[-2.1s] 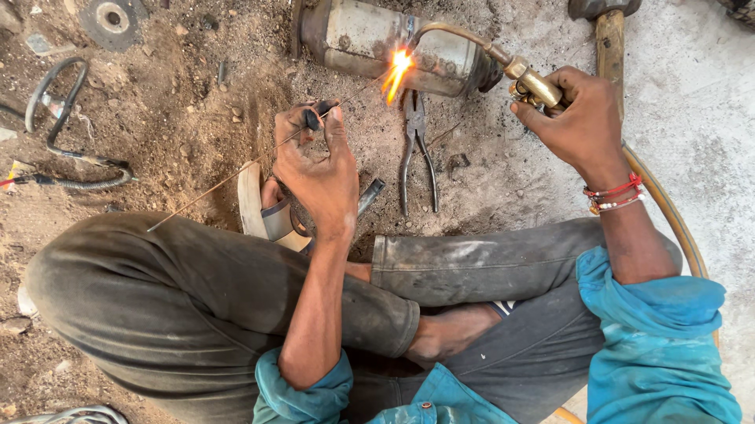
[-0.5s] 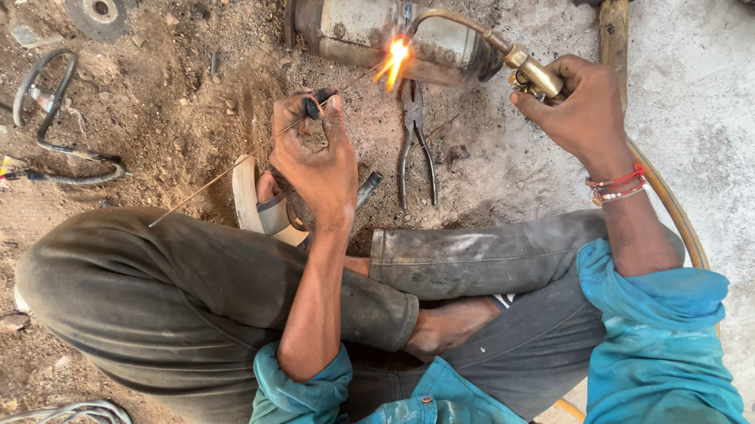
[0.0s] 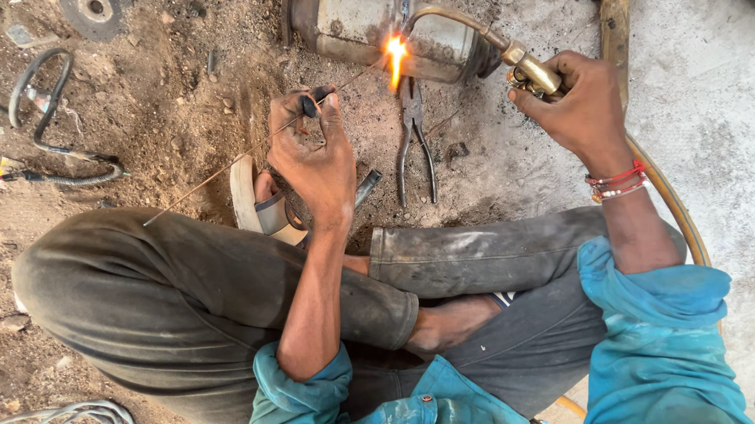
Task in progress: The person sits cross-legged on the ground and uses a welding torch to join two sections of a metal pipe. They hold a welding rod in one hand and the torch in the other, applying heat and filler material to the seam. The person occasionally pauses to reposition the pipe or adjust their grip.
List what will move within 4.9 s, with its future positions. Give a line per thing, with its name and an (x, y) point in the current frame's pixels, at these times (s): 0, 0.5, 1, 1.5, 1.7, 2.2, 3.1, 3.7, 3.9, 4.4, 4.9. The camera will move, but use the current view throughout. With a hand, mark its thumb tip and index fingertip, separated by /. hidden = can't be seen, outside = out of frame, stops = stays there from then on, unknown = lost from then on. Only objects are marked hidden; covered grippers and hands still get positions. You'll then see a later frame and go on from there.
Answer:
thin welding rod: (267, 140) (271, 141) (271, 143) (269, 142) (268, 143) (268, 142) (269, 141) (274, 141) (275, 141) (244, 144) (247, 142)
left hand: (331, 99)/(321, 106) (336, 98)/(326, 102) (336, 101)/(328, 103) (335, 101)/(325, 102) (335, 101)/(326, 103) (334, 99)/(326, 100) (335, 96)/(327, 95) (336, 97)/(328, 96) (337, 100)/(331, 99) (313, 102)/(292, 111) (300, 106)/(295, 104)

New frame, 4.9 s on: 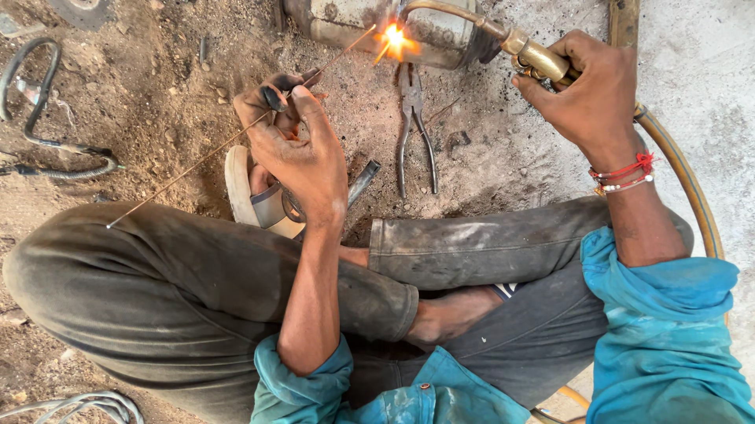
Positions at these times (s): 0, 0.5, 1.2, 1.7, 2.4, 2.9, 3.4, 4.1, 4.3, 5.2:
brass gas welding torch: (533, 54) (534, 55) (540, 51) (554, 29) (541, 39) (543, 33) stops
thin welding rod: (243, 131) (253, 123) (258, 124) (247, 39) (250, 43) (253, 39) (249, 36) (247, 37) stops
left hand: (298, 93)/(292, 91) (312, 89)/(293, 98) (301, 88)/(289, 82) (321, 3)/outside (333, 16)/outside (335, 15)/(314, 0) (333, 14)/outside (335, 11)/(316, 4) stops
right hand: (522, 83)/(551, 72) (522, 84)/(551, 72) (527, 81)/(553, 71) (532, 59)/(553, 54) (526, 61)/(543, 32) (531, 52)/(539, 31) (529, 52)/(538, 29) stops

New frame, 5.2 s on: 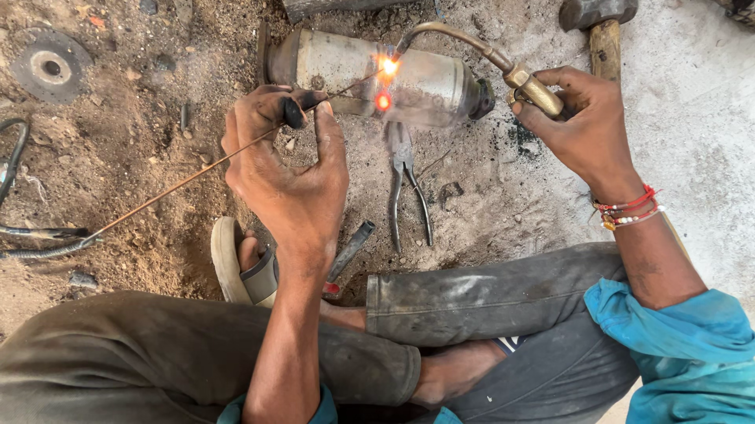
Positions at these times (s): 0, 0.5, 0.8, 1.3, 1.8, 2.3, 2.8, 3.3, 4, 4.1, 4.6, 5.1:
thin welding rod: (234, 154) (231, 155) (231, 156) (231, 153) (232, 154) (231, 153) (236, 154) (214, 172) (204, 169) (205, 169) (207, 170) (215, 168)
left hand: (321, 111)/(303, 113) (322, 111)/(304, 117) (322, 114)/(304, 112) (320, 114)/(305, 117) (321, 113)/(306, 116) (321, 114)/(305, 117) (322, 115)/(304, 114) (301, 110)/(264, 120) (288, 112)/(249, 128) (287, 111)/(249, 125) (276, 108)/(249, 119) (283, 107)/(251, 127)

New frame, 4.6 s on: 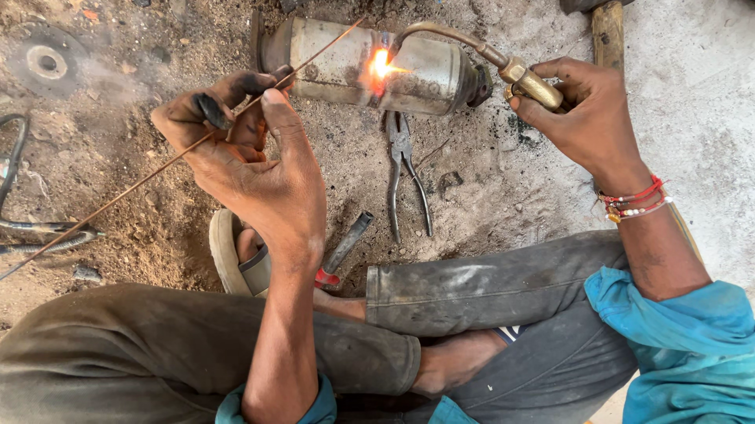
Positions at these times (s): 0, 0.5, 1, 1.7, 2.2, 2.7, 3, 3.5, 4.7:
brass gas welding torch: (530, 81) (530, 81) (530, 78) outside outside outside outside outside outside
thin welding rod: (183, 153) (189, 149) (179, 151) (465, 203) (433, 231) stops
cylindrical metal exhaust pipe: (373, 66) (373, 66) (373, 66) (373, 66) (361, 62) (346, 87) (332, 89) (335, 81) (336, 52)
left hand: (267, 99)/(240, 110) (274, 97)/(241, 117) (272, 96)/(241, 118) (437, 188)/(420, 181) (245, 38)/(245, 37) (235, 45)/(238, 21) (231, 52)/(230, 15) (224, 11)/(218, 11) (219, 79)/(209, 84)
right hand: (517, 103)/(520, 81) (516, 103)/(521, 80) (516, 100)/(519, 77) (727, 35)/outside outside outside outside (753, 37)/(751, 22) outside

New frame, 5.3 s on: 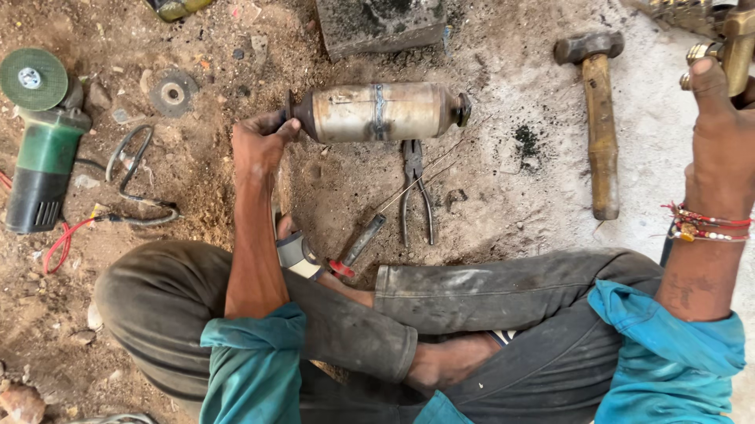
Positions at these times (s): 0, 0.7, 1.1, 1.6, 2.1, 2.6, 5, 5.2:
brass gas welding torch: (736, 53) (740, 61) outside outside outside (530, 182) hidden (483, 200)
thin welding rod: (413, 184) (413, 184) (447, 197) (459, 244) (340, 342) (337, 259) hidden hidden
cylindrical metal exhaust pipe: (377, 112) (390, 125) stops
left hand: (294, 127)/(289, 117) (288, 131)/(274, 135) (413, 188)/(415, 183) (433, 197)/(433, 195) (348, 208)/(289, 115) (334, 161)/(333, 148) (407, 57)/(372, 34) (409, 63)/(374, 38)
right hand: (696, 64)/(718, 51) (702, 87)/(743, 51) outside outside outside (528, 218)/(509, 237) unknown

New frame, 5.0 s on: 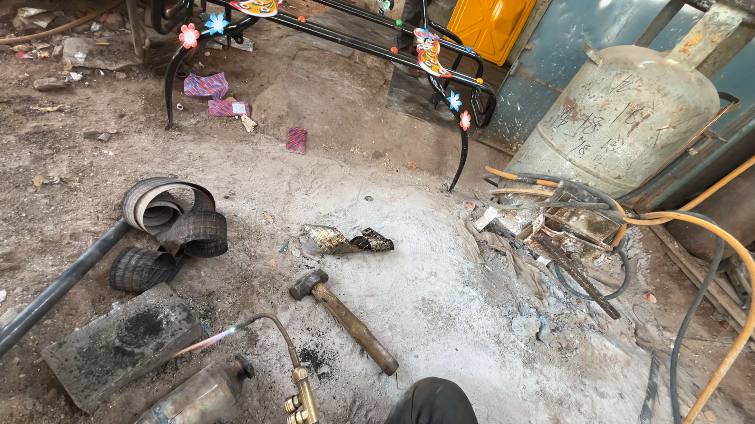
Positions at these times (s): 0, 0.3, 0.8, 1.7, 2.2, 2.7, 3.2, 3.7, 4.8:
brass gas welding torch: hidden (328, 391) (344, 375) (331, 407) (330, 406) (330, 406) (329, 407) (328, 407) hidden
left hand: (206, 344)/(169, 347) (209, 347)/(172, 348) (182, 423)/outside (195, 419)/(174, 418) (196, 419)/(176, 422) stops

